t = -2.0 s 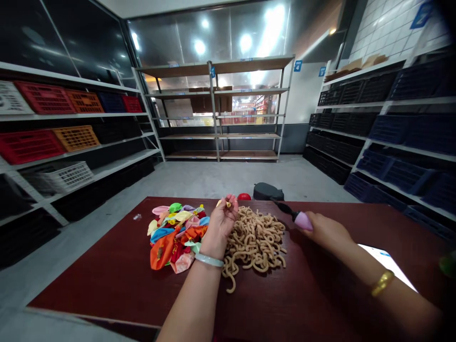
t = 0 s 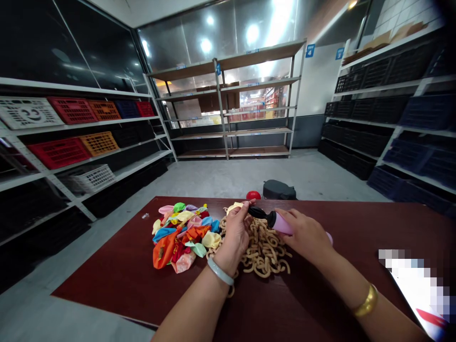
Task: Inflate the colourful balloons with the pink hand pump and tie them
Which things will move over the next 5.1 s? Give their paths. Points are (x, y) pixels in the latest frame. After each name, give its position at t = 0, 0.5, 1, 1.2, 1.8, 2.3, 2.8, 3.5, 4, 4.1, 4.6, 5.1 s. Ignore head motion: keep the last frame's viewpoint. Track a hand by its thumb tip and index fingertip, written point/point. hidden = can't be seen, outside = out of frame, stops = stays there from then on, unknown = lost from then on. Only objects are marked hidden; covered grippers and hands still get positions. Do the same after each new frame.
pink hand pump: (283, 223) (280, 225) (281, 225) (279, 225) (279, 224) (281, 225) (281, 224) (280, 227) (273, 233) (273, 233) (271, 234) (271, 237)
pale yellow balloon: (234, 207) (228, 206) (235, 208) (226, 208) (221, 204) (230, 211) (229, 203) (232, 204) (224, 213) (223, 214) (185, 201) (204, 203)
left hand: (248, 203)/(250, 203) (237, 200)/(242, 199) (249, 204)/(252, 204) (246, 203)/(248, 196) (239, 200)/(236, 191) (245, 205)/(250, 201) (236, 200)/(247, 196) (250, 204)/(254, 200) (242, 203)/(247, 215) (243, 202)/(246, 217) (206, 192)/(205, 210) (229, 198)/(229, 214)
right hand: (282, 231)/(276, 210) (279, 231)/(273, 210) (279, 231)/(273, 210) (277, 231)/(272, 209) (276, 231)/(272, 210) (279, 230)/(275, 209) (277, 230)/(275, 206) (275, 233)/(274, 209) (269, 240)/(267, 215) (269, 240)/(267, 216) (270, 241)/(267, 220) (269, 244)/(267, 226)

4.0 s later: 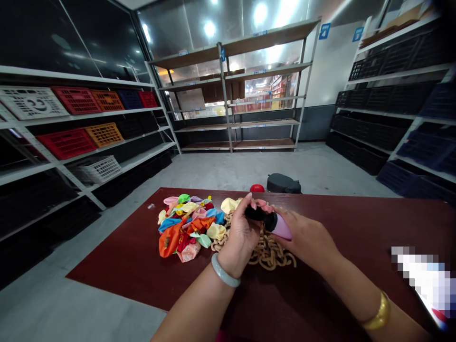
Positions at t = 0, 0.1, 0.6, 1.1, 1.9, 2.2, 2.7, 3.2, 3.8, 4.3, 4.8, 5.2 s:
pale yellow balloon: (229, 205) (229, 206) (189, 192) (210, 194) (175, 193) (216, 196) (181, 191) (203, 195) (170, 190) (196, 193) (210, 192) (162, 187)
left hand: (249, 194)/(253, 208) (250, 194)/(253, 210) (212, 183)/(211, 201) (235, 189)/(234, 206) (211, 184)/(210, 203) (246, 194)/(246, 213) (219, 186)/(217, 206) (238, 192)/(238, 211) (216, 186)/(214, 205) (235, 190)/(234, 209) (247, 192)/(246, 212) (207, 183)/(205, 200)
right hand: (276, 233)/(274, 208) (275, 233)/(274, 208) (276, 234)/(274, 213) (275, 237)/(274, 218) (279, 233)/(278, 214) (273, 237)/(274, 218) (274, 238)/(273, 217) (276, 237)/(275, 217) (275, 236)/(275, 216) (278, 235)/(278, 216) (273, 236)/(272, 219) (279, 234)/(276, 215)

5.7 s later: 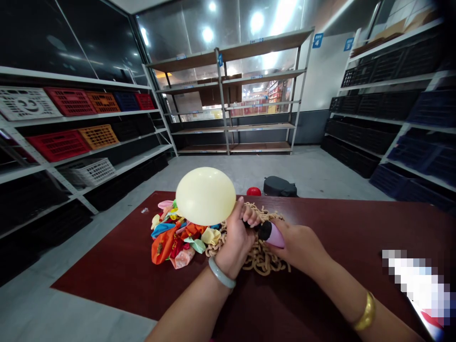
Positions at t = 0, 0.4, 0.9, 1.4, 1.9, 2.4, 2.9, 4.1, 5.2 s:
pink hand pump: (275, 236) (271, 233) (279, 232) (274, 233) (280, 223) (276, 232) (278, 229) stops
pale yellow balloon: (206, 196) (202, 192) (175, 193) (212, 196) (155, 194) (201, 198) (160, 191) (140, 192) (135, 193)
left hand: (243, 198)/(241, 216) (240, 195)/(236, 212) (216, 191)/(212, 206) (250, 199)/(248, 216) (208, 188)/(204, 204) (246, 199)/(246, 217) (217, 190)/(214, 207) (204, 188)/(201, 206) (201, 188)/(201, 208)
right hand: (271, 241)/(270, 224) (267, 240)/(267, 222) (275, 238)/(275, 220) (273, 238)/(273, 223) (276, 230)/(278, 213) (274, 238)/(275, 222) (271, 235)/(275, 217) stops

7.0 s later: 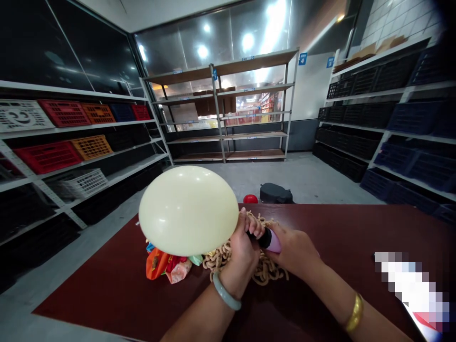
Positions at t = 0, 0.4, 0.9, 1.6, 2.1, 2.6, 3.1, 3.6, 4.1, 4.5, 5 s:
pink hand pump: (273, 241) (272, 239) (279, 237) (272, 242) (272, 242) (284, 230) (309, 228) (333, 248) stops
pale yellow balloon: (189, 210) (158, 202) (149, 214) (188, 209) (183, 202) (158, 200) (202, 186) (286, 199) (282, 188) (288, 186) (293, 181)
left hand: (247, 209)/(249, 229) (214, 200)/(215, 219) (208, 200)/(210, 218) (239, 208)/(243, 226) (237, 205)/(243, 218) (211, 197)/(217, 208) (238, 204)/(246, 213) (287, 245)/(281, 258) (280, 237)/(276, 238) (282, 231)/(285, 234) (279, 236)/(276, 238)
right hand: (268, 247)/(269, 232) (267, 245)/(268, 228) (275, 243)/(275, 226) (267, 246)/(261, 222) (268, 244)/(259, 223) (278, 234)/(274, 215) (298, 226)/(303, 217) (275, 240)/(261, 239) (276, 231)/(270, 220) (278, 228)/(272, 216) (277, 225)/(276, 206)

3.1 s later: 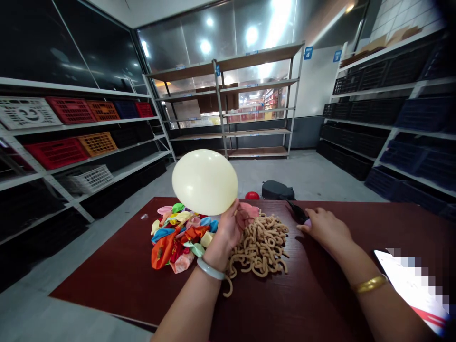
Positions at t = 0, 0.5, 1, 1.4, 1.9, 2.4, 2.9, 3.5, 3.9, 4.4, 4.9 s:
pink hand pump: (309, 224) (323, 239) stops
pale yellow balloon: (204, 181) (286, 195) (282, 185) (288, 182) (293, 178) (266, 164) (242, 164) (227, 167) (240, 171) (247, 173) (246, 176)
tan C-shaped balloon clip: hidden hidden hidden hidden hidden hidden hidden (266, 193) (244, 210) hidden hidden
left hand: (239, 199)/(247, 208) (286, 240)/(279, 250) (279, 231)/(275, 233) (281, 225)/(284, 229) (278, 231)/(275, 232) (248, 203)/(253, 214) (236, 197)/(242, 206) (229, 196)/(235, 204) (239, 200)/(245, 207) (248, 205)/(249, 211) (246, 209)/(243, 210)
right hand: (298, 222)/(303, 213) (274, 234)/(261, 233) (276, 225)/(270, 215) (277, 223)/(272, 212) (276, 220)/(276, 202) (256, 215)/(251, 211) (257, 222)/(263, 223) (267, 191)/(266, 196) (250, 212)/(246, 213) (247, 213)/(246, 211) (237, 199)/(231, 194)

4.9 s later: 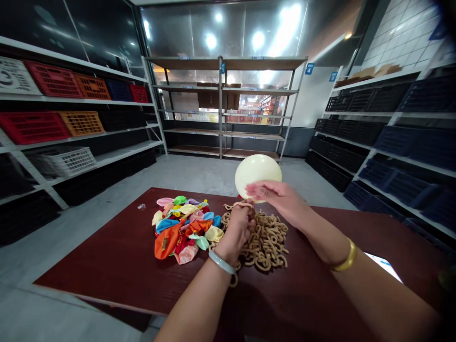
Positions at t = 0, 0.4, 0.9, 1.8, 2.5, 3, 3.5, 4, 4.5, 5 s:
pale yellow balloon: (259, 175) (298, 184) (280, 181) (279, 189) (271, 189) (277, 181) (281, 176) (278, 173) (276, 170) (272, 171)
tan C-shaped balloon clip: hidden hidden hidden (267, 213) (277, 211) (279, 211) (276, 209) (272, 213) (276, 218) (272, 221)
left hand: (257, 205)/(253, 206) (270, 215)/(266, 212) (263, 209)/(258, 212) (269, 210)/(271, 214) (271, 212)/(273, 218) (274, 211)/(276, 218) (275, 210)/(276, 215) (276, 211)/(278, 214) (278, 215)/(280, 217) (276, 217)/(279, 220)
right hand: (258, 193)/(250, 189) (257, 209)/(247, 209) (264, 208)/(261, 211) (277, 218)/(270, 215) (278, 212)/(278, 213) (284, 212)/(282, 210) (289, 212)/(284, 208) (284, 218)/(275, 214) (287, 215)/(286, 212) (283, 216)/(281, 212)

